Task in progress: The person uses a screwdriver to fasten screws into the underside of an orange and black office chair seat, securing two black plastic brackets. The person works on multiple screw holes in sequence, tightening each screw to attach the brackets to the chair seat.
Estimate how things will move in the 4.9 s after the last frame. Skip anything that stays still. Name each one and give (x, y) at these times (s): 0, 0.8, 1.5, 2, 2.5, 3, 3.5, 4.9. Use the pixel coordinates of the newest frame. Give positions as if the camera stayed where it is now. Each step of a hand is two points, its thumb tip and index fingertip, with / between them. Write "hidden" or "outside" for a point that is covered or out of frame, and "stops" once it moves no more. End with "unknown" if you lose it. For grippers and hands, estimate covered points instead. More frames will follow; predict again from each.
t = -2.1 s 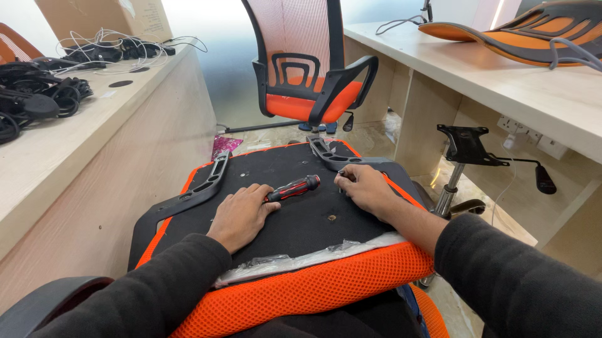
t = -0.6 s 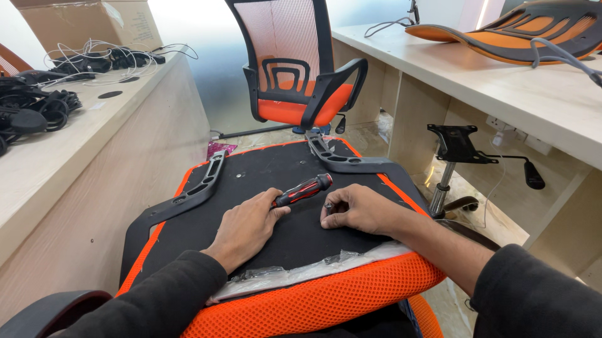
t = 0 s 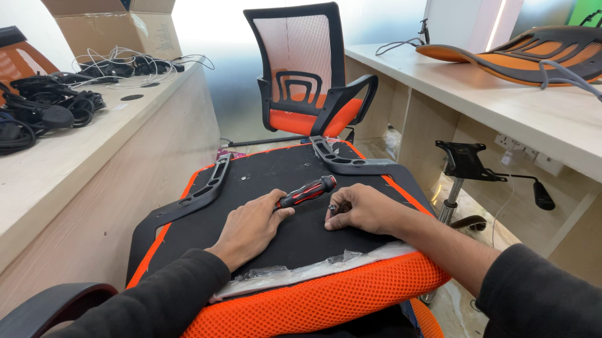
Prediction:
red and black screwdriver: (293, 198) (312, 212) (314, 207) (299, 199) (303, 124) (347, 127) (339, 128) (332, 138)
black screw: (334, 209) (352, 221) (353, 220) (343, 216) (335, 219) stops
left hand: (292, 211)/(282, 202) (310, 223)/(302, 211) (312, 218)/(304, 208) (298, 211)/(289, 199) (316, 144)/(313, 131) (327, 149)/(334, 140) (338, 222)/(333, 216) (339, 206)/(337, 204)
right hand: (327, 228)/(332, 223) (346, 240)/(350, 235) (342, 237)/(348, 233) (333, 235)/(339, 229) (309, 200)/(300, 185) (328, 162)/(318, 167) (331, 167)/(328, 170) (332, 171)/(323, 177)

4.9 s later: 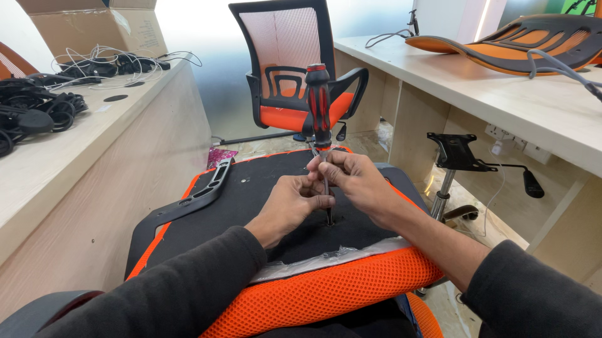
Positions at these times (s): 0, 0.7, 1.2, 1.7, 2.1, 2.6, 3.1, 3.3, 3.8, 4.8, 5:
red and black screwdriver: (323, 133) (315, 132) (318, 132) (314, 134) (316, 134) (319, 137) (325, 139) (324, 140) (332, 143) (351, 146) (359, 144)
black screw: (329, 215) (332, 215) (331, 216) (331, 216) (330, 215) (333, 217) (336, 218) (337, 219) (344, 222) (361, 231) (358, 230)
left hand: (332, 201)/(330, 199) (331, 199)/(337, 194) (333, 203)/(332, 196) (334, 202)/(328, 195) (332, 199)/(339, 197) (336, 205)/(339, 200) (335, 203)/(340, 199) (338, 203)/(336, 201) (344, 205)/(346, 203) (362, 211)/(367, 210) (361, 209)/(367, 208)
right hand: (324, 166)/(315, 172) (322, 168)/(318, 170) (320, 167)/(318, 169) (317, 167)/(317, 168) (323, 167)/(318, 171) (324, 170)/(318, 176) (326, 171)/(321, 175) (324, 175)/(326, 176) (334, 177)/(334, 179) (352, 182)/(352, 185) (355, 176)/(349, 177)

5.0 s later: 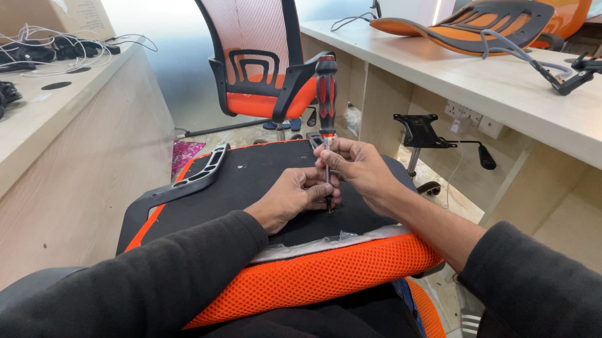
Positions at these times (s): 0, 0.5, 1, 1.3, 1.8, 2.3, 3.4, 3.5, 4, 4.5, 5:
red and black screwdriver: (327, 121) (316, 122) (317, 123) (316, 124) (315, 126) (319, 123) stops
right hand: (325, 153)/(319, 155) (317, 154)/(311, 157) (320, 153)/(313, 158) (312, 157)/(321, 160) (312, 157)/(320, 159) (316, 156)/(323, 157) (317, 155)/(312, 158) (321, 153)/(312, 158) stops

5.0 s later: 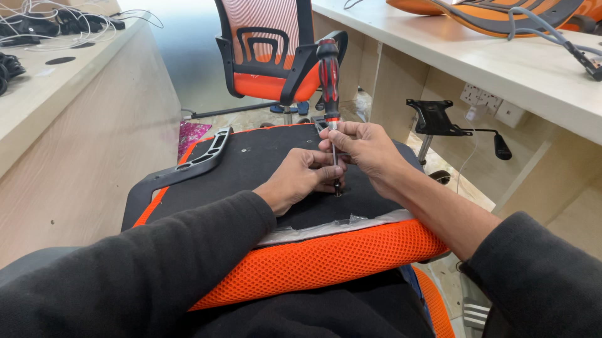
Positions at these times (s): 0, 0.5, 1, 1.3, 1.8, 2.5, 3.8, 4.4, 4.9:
left hand: (339, 170)/(344, 170) (341, 169)/(346, 170) (340, 174)/(345, 171) (339, 176)/(338, 174) (338, 176)/(339, 173) (337, 177)/(345, 172) (318, 184)/(319, 180) (340, 182)/(334, 179) (341, 183)/(340, 183)
right hand: (331, 134)/(327, 139) (328, 136)/(326, 145) (330, 135)/(325, 144) (323, 138)/(335, 141) (324, 137)/(333, 140) (325, 140)/(328, 146) (322, 147)/(332, 149) (323, 147)/(336, 149) (326, 144)/(329, 148)

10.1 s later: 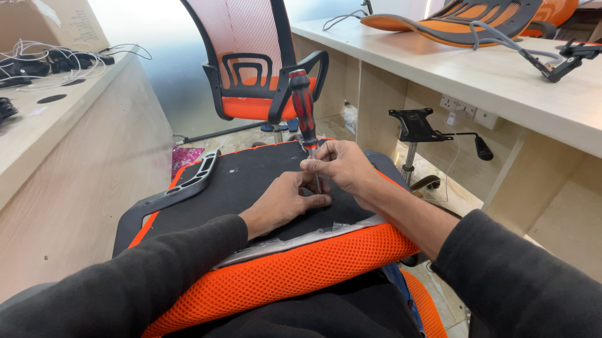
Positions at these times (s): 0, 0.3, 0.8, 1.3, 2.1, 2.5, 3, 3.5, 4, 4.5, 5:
red and black screwdriver: (307, 131) (301, 133) (296, 137) (298, 136) (305, 133) (303, 134) (306, 134) (303, 132) (303, 131) (311, 131) (309, 133)
right hand: (303, 164)/(313, 164) (305, 162)/(303, 165) (304, 165)/(303, 170) (303, 164)/(300, 168) (305, 165)/(305, 167) (304, 162)/(307, 170) (303, 166)/(314, 170) (302, 149)/(310, 146) (306, 138)/(300, 145) (310, 141)/(300, 146) (306, 149)/(298, 145)

